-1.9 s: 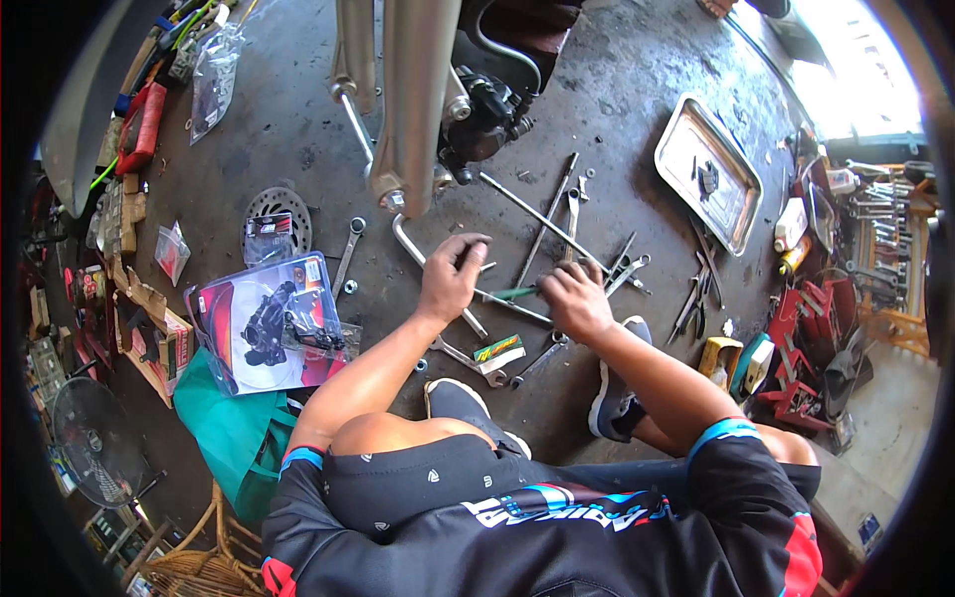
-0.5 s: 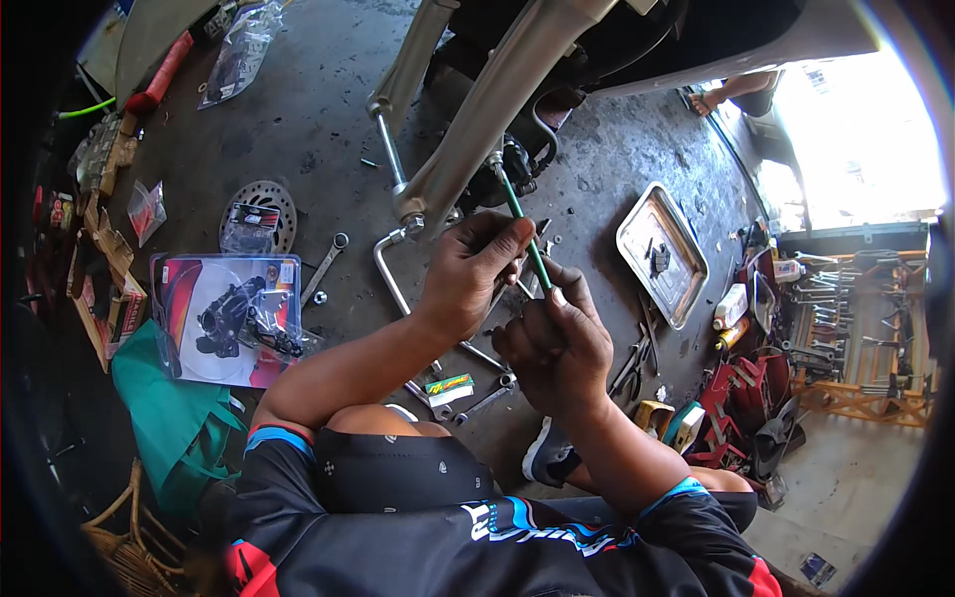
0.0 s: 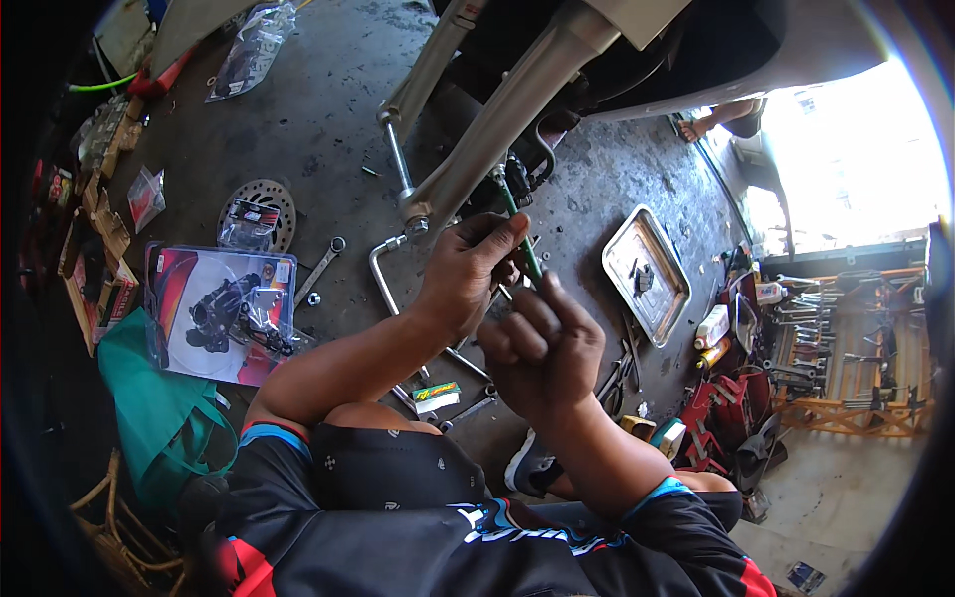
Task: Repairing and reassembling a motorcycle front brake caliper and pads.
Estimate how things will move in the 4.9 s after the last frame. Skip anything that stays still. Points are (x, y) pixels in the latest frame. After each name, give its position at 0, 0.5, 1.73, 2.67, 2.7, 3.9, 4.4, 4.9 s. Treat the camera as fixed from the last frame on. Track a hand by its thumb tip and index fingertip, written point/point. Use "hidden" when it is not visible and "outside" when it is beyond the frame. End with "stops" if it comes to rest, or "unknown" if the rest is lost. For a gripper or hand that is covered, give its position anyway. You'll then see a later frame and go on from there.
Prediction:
green L-shaped socket wrench: (524, 239) (525, 247) (530, 242) (539, 270) (539, 270) (539, 270) (518, 262) (518, 257)
long dark T-handle socket wrench: hidden hidden hidden (519, 308) (510, 299) (276, 395) (281, 422) (274, 392)
left hand: (516, 223)/(520, 230) (513, 222)/(519, 236) (521, 220)/(525, 232) (499, 223)/(512, 234) (487, 223)/(500, 235) (159, 434)/(174, 433) (92, 483)/(111, 459) (83, 448)/(104, 425)
right hand: (561, 274)/(556, 279) (531, 279)/(535, 278) (580, 329)/(585, 334) (550, 335)/(546, 316) (539, 338)/(537, 318) (401, 416)/(378, 380) (534, 297)/(520, 325) (535, 296)/(520, 326)

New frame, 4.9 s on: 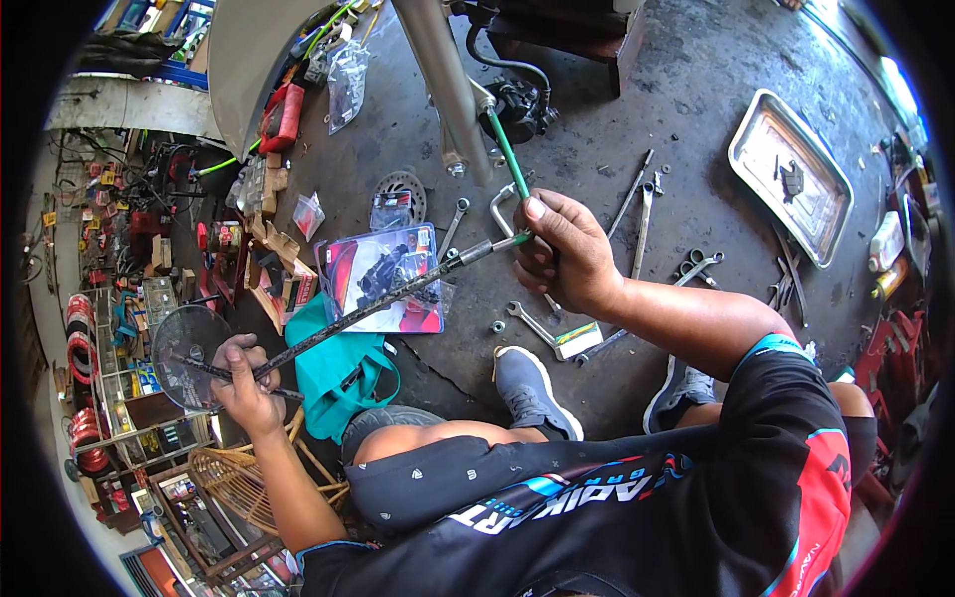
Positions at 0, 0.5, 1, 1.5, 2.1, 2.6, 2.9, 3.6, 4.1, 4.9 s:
long dark T-handle socket wrench: (363, 312) (361, 301) (365, 304) (376, 299) (397, 295) (521, 300) (521, 301) (482, 314) stops
left hand: (227, 346)/(249, 340) (228, 332)/(249, 325) (227, 335)/(247, 327) (222, 338)/(237, 326) (276, 312)/(274, 305) (505, 320)/(504, 333) (469, 308)/(470, 310) (408, 292)/(394, 284) (510, 164)/(527, 188) (486, 132)/(490, 151)
right hand: (534, 200)/(539, 233) (531, 202)/(531, 236) (527, 203)/(532, 239) (535, 205)/(535, 239) (538, 214)/(520, 236) (525, 210)/(518, 224) (556, 196)/(529, 216) (563, 174)/(535, 193) (549, 261)/(538, 207) (511, 193)/(495, 200)

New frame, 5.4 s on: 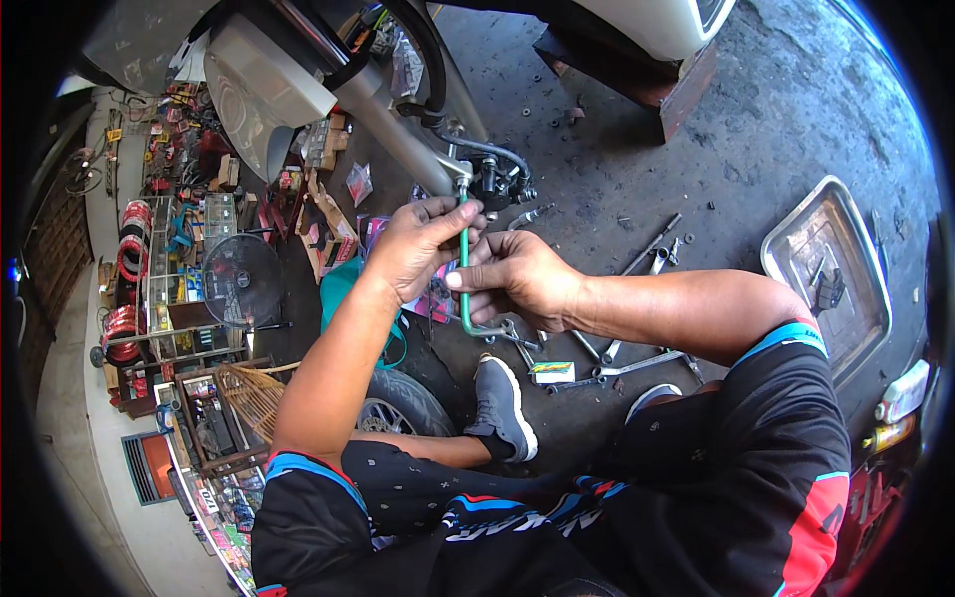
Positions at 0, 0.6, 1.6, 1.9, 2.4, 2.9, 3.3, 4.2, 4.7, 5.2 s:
green L-shaped socket wrench: (464, 264) (459, 267) (458, 266) (455, 275) (486, 275) (529, 329) (548, 354) stops
black brake caliper with hose: (498, 181) (501, 178) (528, 163) (535, 159) (544, 167) (563, 259) (535, 291) (565, 293) (579, 251) (554, 287)
left hand: (470, 209)/(476, 208) (473, 214)/(463, 220) (450, 188)/(473, 192) (444, 189)/(465, 194) (463, 190)/(483, 196) (557, 324)/(550, 322) (446, 317)/(511, 175) (519, 294)/(533, 202) (523, 244)/(543, 177) (581, 265)/(563, 172)
right hand: (453, 276)/(460, 272) (486, 215)/(510, 133) (529, 196)/(530, 136) (541, 188)/(539, 128) (548, 188)/(549, 132) (544, 211)/(537, 239) (524, 202)/(496, 296) (766, 320)/(774, 312) (866, 412)/(871, 411) (802, 398)/(824, 391)

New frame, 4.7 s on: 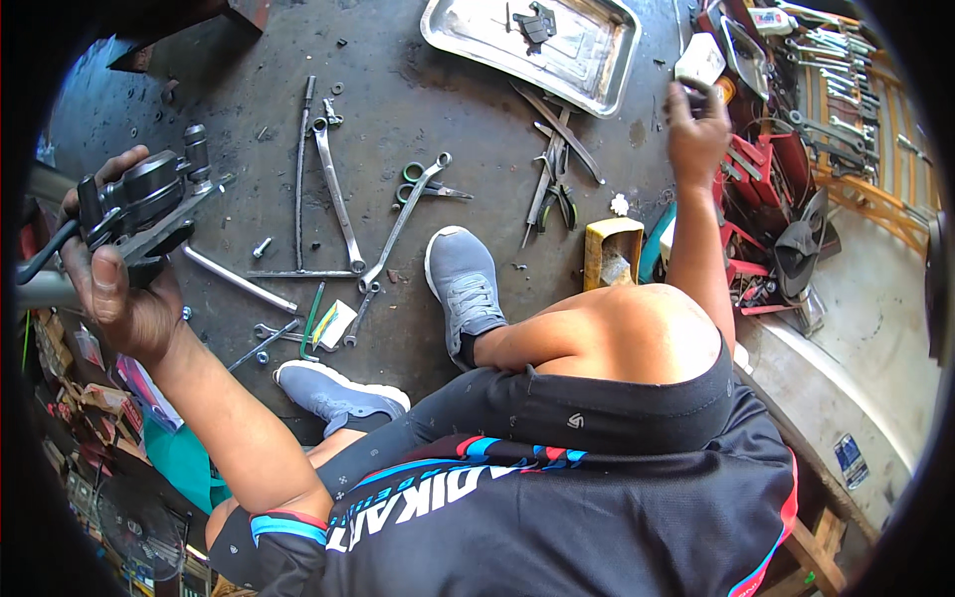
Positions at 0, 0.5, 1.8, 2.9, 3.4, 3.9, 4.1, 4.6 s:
black brake caliper with hose: (149, 201) (153, 250) (152, 259) (155, 236) (154, 235) (158, 237) stops
small silver combination wrench: (361, 313) (361, 313) (400, 326) (274, 195) (253, 194) (255, 201) (255, 201) (276, 184)
left hand: (100, 262)/(96, 173) (143, 212)/(99, 146) (114, 359)/(106, 209) (149, 294)/(103, 209) (137, 307)/(102, 211) (128, 271)/(105, 216) (134, 278)/(105, 219) (127, 279)/(105, 213)
right hand: (674, 86)/(678, 84) (587, 132)/(605, 111) (411, 312)/(404, 306) (329, 207)/(288, 188) (311, 214)/(253, 179) (329, 211)/(265, 181) (324, 215)/(262, 184) (314, 194)/(275, 172)

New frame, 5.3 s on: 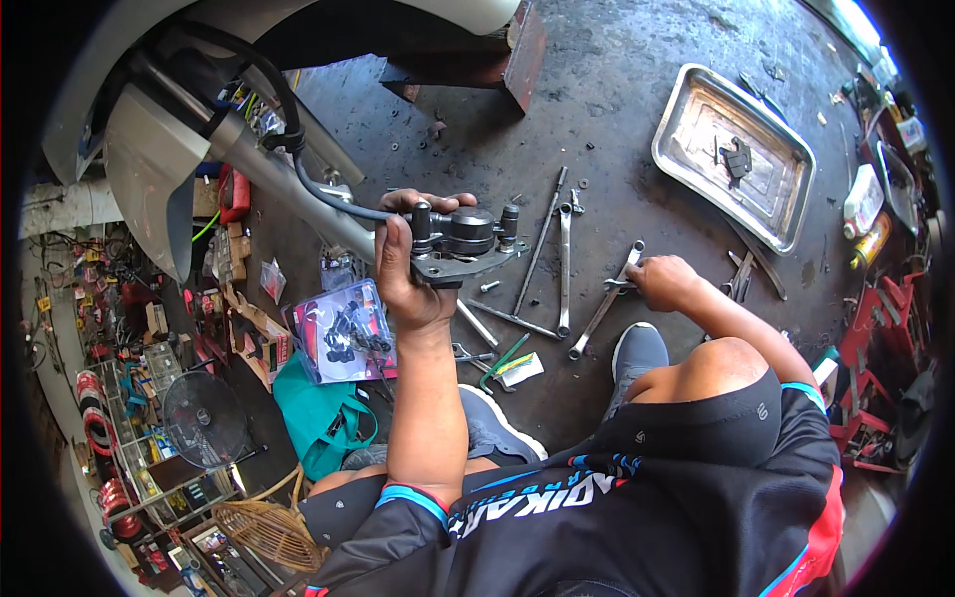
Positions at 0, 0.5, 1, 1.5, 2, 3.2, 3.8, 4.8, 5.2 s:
black brake caliper with hose: (463, 239) (448, 223) (460, 201) (465, 211) (455, 203) (460, 177) (496, 146) (477, 138) (476, 144)
small silver combination wrench: (624, 284) (641, 300) stops
large silver L-shaped socket wrench: (470, 316) (470, 316) (470, 316) (470, 316) (442, 293) (590, 260) (881, 229) (332, 429) (317, 418)
left hand: (390, 223)/(418, 200) (369, 205)/(422, 185) (392, 210)/(409, 168) (463, 171)/(474, 144) (462, 157)/(462, 155) (422, 131)/(436, 138) (444, 105)/(465, 94) (425, 104)/(467, 99) (443, 108)/(471, 113)
right hand: (650, 284)/(639, 274) (517, 279)/(474, 223) (590, 161)/(594, 125) (584, 307)/(577, 299) (495, 338)/(480, 337) (570, 263)/(565, 255) (843, 186)/(842, 22) (544, 258)/(510, 210) (531, 263)/(515, 208)

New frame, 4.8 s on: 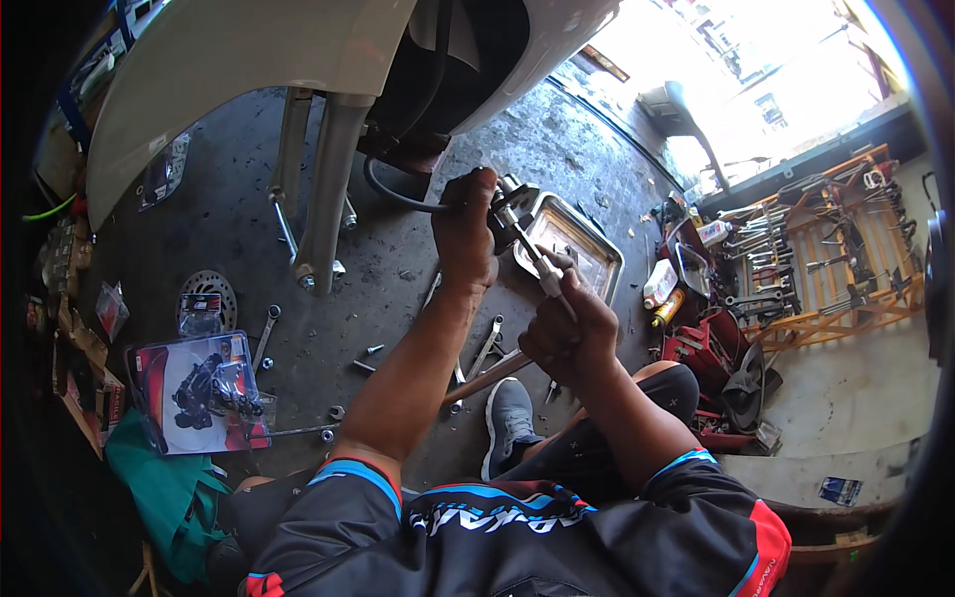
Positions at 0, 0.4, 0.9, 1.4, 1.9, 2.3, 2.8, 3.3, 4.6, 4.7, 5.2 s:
black brake caliper with hose: (500, 209) (505, 212) (492, 222) (494, 221) (495, 230) (467, 226) (481, 215) (487, 219) (489, 213) (487, 220) (477, 214)
large silver L-shaped socket wrench: (515, 363) (518, 347) (550, 327) (580, 314) (670, 359) (555, 490) (624, 379) (552, 319) (575, 315) (591, 306) (588, 336)
left hand: (484, 175)/(493, 183) (501, 183)/(502, 193) (487, 191)/(493, 202) (480, 192)/(488, 197) (485, 190)/(490, 201) (474, 197)/(463, 210) (471, 181)/(473, 187) (471, 179)/(480, 189) (463, 175)/(477, 189) (475, 185)/(479, 198) (472, 166)/(477, 187)
right hand: (574, 273)/(540, 252) (561, 277)/(539, 252) (544, 289)/(537, 272) (582, 269)/(588, 268) (543, 325)/(596, 309) (427, 418)/(386, 385) (493, 376)/(476, 341) (499, 309)/(503, 284) (576, 287)/(551, 270) (635, 258)/(616, 247) (460, 375)/(442, 358)

